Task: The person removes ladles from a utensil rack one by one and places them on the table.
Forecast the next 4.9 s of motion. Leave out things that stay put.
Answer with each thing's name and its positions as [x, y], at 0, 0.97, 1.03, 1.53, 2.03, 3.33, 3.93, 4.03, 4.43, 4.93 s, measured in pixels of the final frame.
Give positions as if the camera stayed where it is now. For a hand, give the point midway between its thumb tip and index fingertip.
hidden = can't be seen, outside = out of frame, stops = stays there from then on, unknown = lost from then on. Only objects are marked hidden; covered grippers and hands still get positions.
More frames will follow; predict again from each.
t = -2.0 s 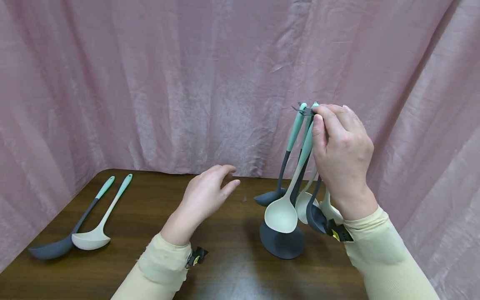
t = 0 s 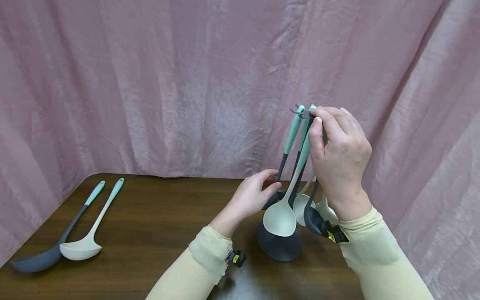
dark gray ladle with mint handle: [283, 164] [283, 164] [283, 164] [282, 163] [280, 163] [277, 160] [274, 158] [274, 158] [271, 156] hidden

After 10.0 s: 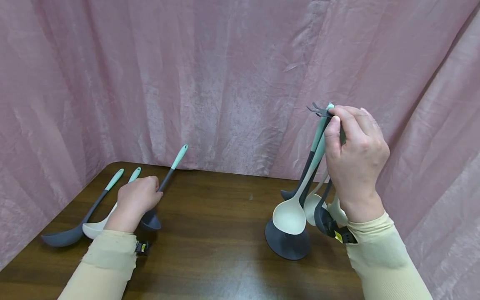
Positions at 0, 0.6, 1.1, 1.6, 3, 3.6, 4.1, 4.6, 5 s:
dark gray ladle with mint handle: [164, 182] [150, 187] [145, 194] [140, 196] [139, 200] [138, 201] [137, 213] stops
left hand: [156, 194] [143, 199] [134, 203] [132, 205] [134, 208] [137, 205] [142, 193] [153, 182] [161, 185]

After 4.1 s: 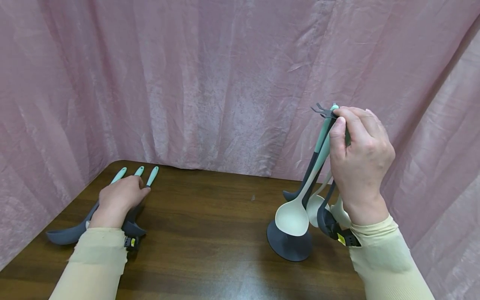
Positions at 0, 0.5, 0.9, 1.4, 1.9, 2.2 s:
left hand: [144, 191] [156, 181] [163, 184] [170, 184] [179, 182] unknown

